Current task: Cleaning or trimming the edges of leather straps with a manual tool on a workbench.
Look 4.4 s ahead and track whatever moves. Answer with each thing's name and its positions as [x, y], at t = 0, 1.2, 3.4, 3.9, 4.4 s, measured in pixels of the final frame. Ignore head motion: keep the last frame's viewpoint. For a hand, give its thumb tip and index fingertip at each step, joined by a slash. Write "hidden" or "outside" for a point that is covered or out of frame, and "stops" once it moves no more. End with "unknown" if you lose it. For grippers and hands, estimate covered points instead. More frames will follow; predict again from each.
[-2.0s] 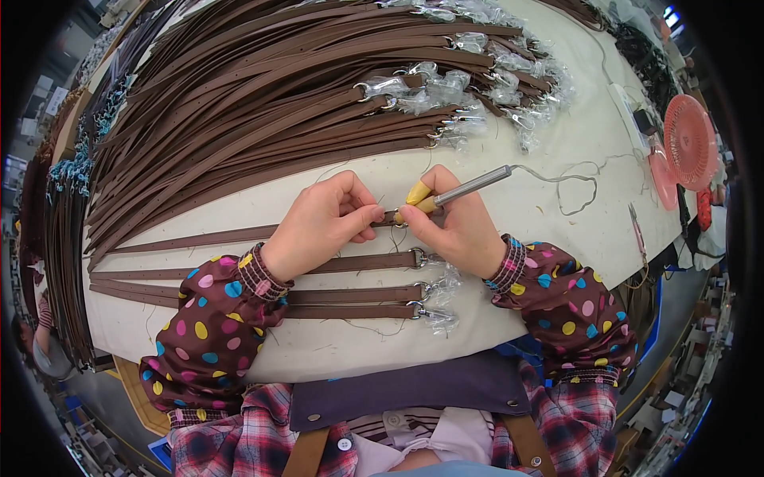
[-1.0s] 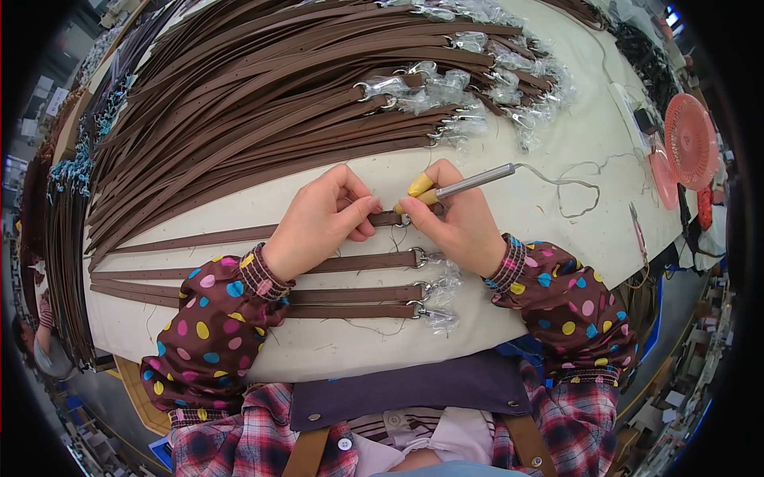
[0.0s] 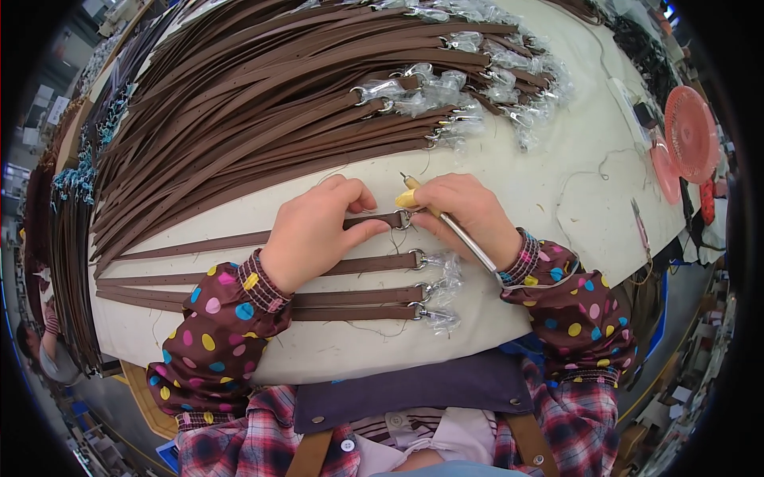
corded heat pen with silver handle: [454, 227] [469, 192] [465, 192] stops
left hand: [378, 220]/[359, 205] [381, 236]/[371, 230] [374, 202]/[366, 208] stops
right hand: [419, 212]/[419, 192] [408, 216]/[416, 208] [402, 212]/[419, 201] stops

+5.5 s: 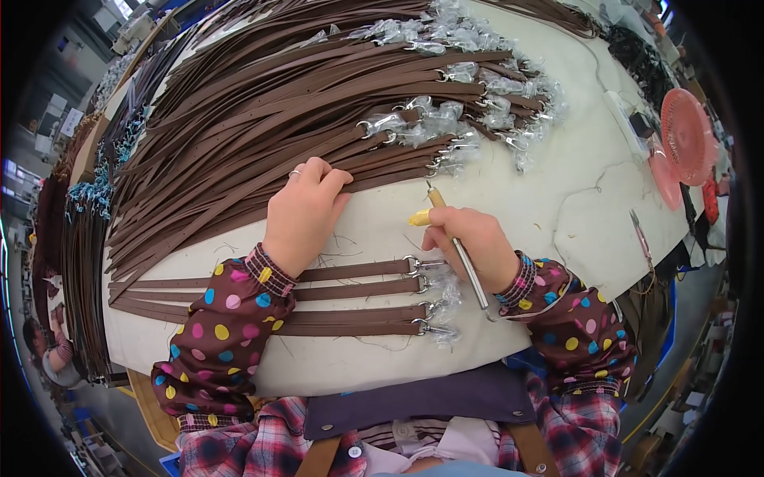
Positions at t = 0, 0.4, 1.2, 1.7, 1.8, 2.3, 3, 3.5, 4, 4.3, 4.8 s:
corded heat pen with silver handle: [458, 247] [479, 223] [455, 236] [451, 236] [446, 234] [422, 234] [478, 208] [459, 207] stops
brown leather strap with metal clasp: hidden hidden [257, 265] [264, 263] [264, 261] [268, 262] [277, 259] stops
left hand: [346, 199]/[346, 181] [316, 157]/[312, 145] [363, 252]/[359, 237] [388, 247]/[384, 230] [387, 251]/[380, 237] [384, 234]/[371, 229] stops
right hand: [434, 229]/[426, 220] [455, 204]/[448, 194] [428, 243]/[423, 214] [421, 245]/[417, 214] [415, 243]/[412, 212] [394, 238]/[392, 209] [430, 204]/[418, 187] [402, 229]/[419, 217] stops

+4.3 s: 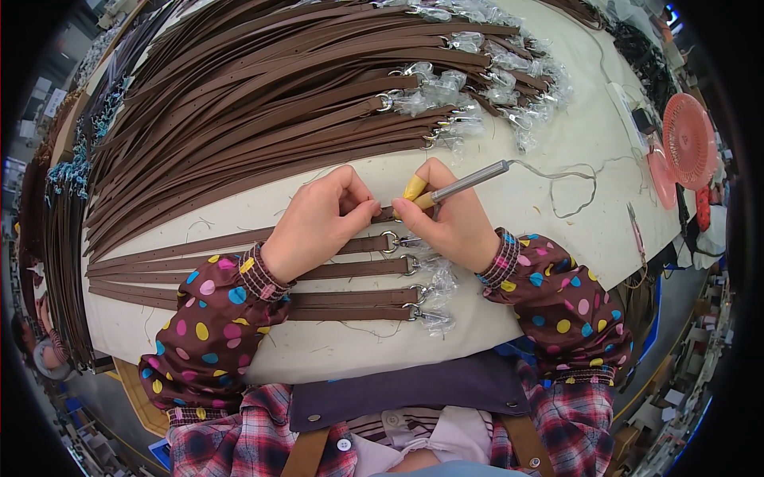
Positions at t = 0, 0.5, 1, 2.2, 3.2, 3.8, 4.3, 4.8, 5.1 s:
corded heat pen with silver handle: [455, 187] [454, 187] [453, 188] [459, 213] [449, 212] [454, 214] [454, 214] [440, 211] [438, 215]
brown leather strap with metal clasp: [257, 236] [256, 236] [256, 236] [252, 236] [225, 238] [226, 237] [228, 236] [252, 229] [249, 233]
left hand: [375, 207]/[361, 206] [374, 207]/[360, 206] [374, 206]/[360, 205] [365, 196]/[353, 191] outside outside outside [387, 250]/[394, 238] [380, 217]/[367, 199]
right hand: [394, 205]/[414, 196] [394, 205]/[414, 196] [394, 204]/[414, 195] [414, 198]/[421, 183] [422, 208]/[416, 189] [422, 208]/[417, 190] [423, 208]/[418, 189] [413, 210]/[408, 189] [413, 210]/[408, 191]

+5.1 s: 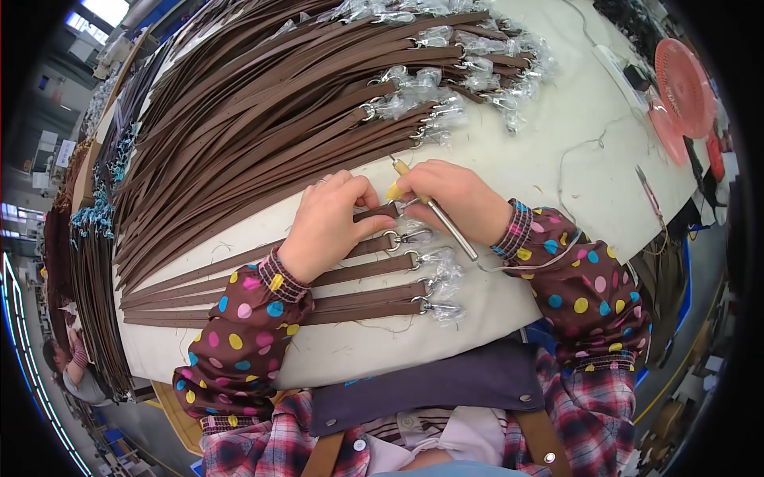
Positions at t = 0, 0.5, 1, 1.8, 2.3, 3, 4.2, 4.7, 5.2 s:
corded heat pen with silver handle: [437, 211] [439, 221] [446, 178] [440, 184] [438, 184] [451, 170] [437, 178] [440, 212] [444, 250]
brown leather strap with metal clasp: [233, 280] [233, 280] [233, 280] [233, 280] [233, 280] [233, 280] [233, 280] [233, 280] [262, 280]
brown leather strap with metal clasp: [263, 252] [260, 262] [262, 258] [262, 257] [259, 258] [261, 258] [259, 259] [263, 254] [257, 266]
brown leather strap with metal clasp: [328, 278] [328, 278] [328, 278] [328, 278] [328, 278] [328, 278] [328, 278] [328, 278] [263, 294]
left hand: [384, 221]/[369, 206] [357, 239]/[360, 232] [375, 237]/[365, 227] [371, 229]/[362, 226] [371, 229]/[362, 226] [381, 223]/[370, 213] [368, 207]/[363, 213] [385, 233]/[369, 220] [381, 322]/[379, 235]
right hand: [412, 211]/[403, 193] [413, 217]/[403, 204] [395, 212]/[403, 201] [392, 215]/[407, 200] [391, 215]/[406, 200] [400, 196]/[413, 187] [390, 205]/[407, 192] [406, 198]/[396, 177] [420, 238]/[403, 222]

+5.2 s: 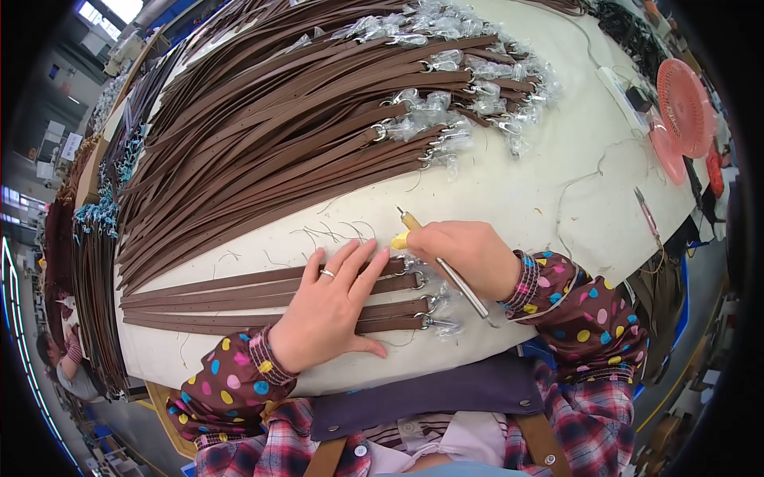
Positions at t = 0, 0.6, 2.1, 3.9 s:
corded heat pen with silver handle: [448, 267] [474, 230] [513, 200] hidden
brown leather strap with metal clasp: [269, 290] [305, 305] stops
brown leather strap with metal clasp: [269, 277] [314, 283] stops
brown leather strap with metal clasp: hidden hidden [345, 195] [330, 191]
brown leather strap with metal clasp: [269, 303] [314, 316] stops
left hand: [383, 335]/[385, 251] [356, 218]/[351, 184] [332, 214]/[342, 167] [327, 193]/[321, 155]
right hand: [424, 255]/[409, 239] [445, 214]/[443, 201] [483, 175]/[483, 162] unknown

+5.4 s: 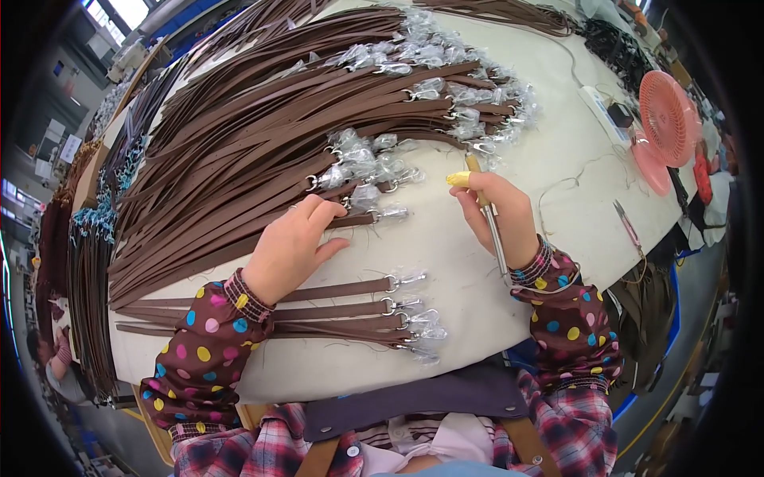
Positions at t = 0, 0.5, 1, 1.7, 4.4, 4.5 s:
corded heat pen with silver handle: [489, 219] [453, 247] [448, 229] [420, 250] [418, 222] [418, 222]
brown leather strap with metal clasp: [245, 247] [259, 239] [254, 245] [255, 283] stops
left hand: [344, 239]/[339, 216] [372, 346]/[379, 279] [351, 266]/[352, 232] [342, 259]/[342, 244] [360, 249]/[350, 248] [359, 249]/[349, 248]
right hand: [462, 193]/[463, 182] [422, 236]/[418, 226] [416, 223]/[410, 208] [404, 254]/[388, 236] [372, 245]/[389, 234] [372, 245]/[389, 234]

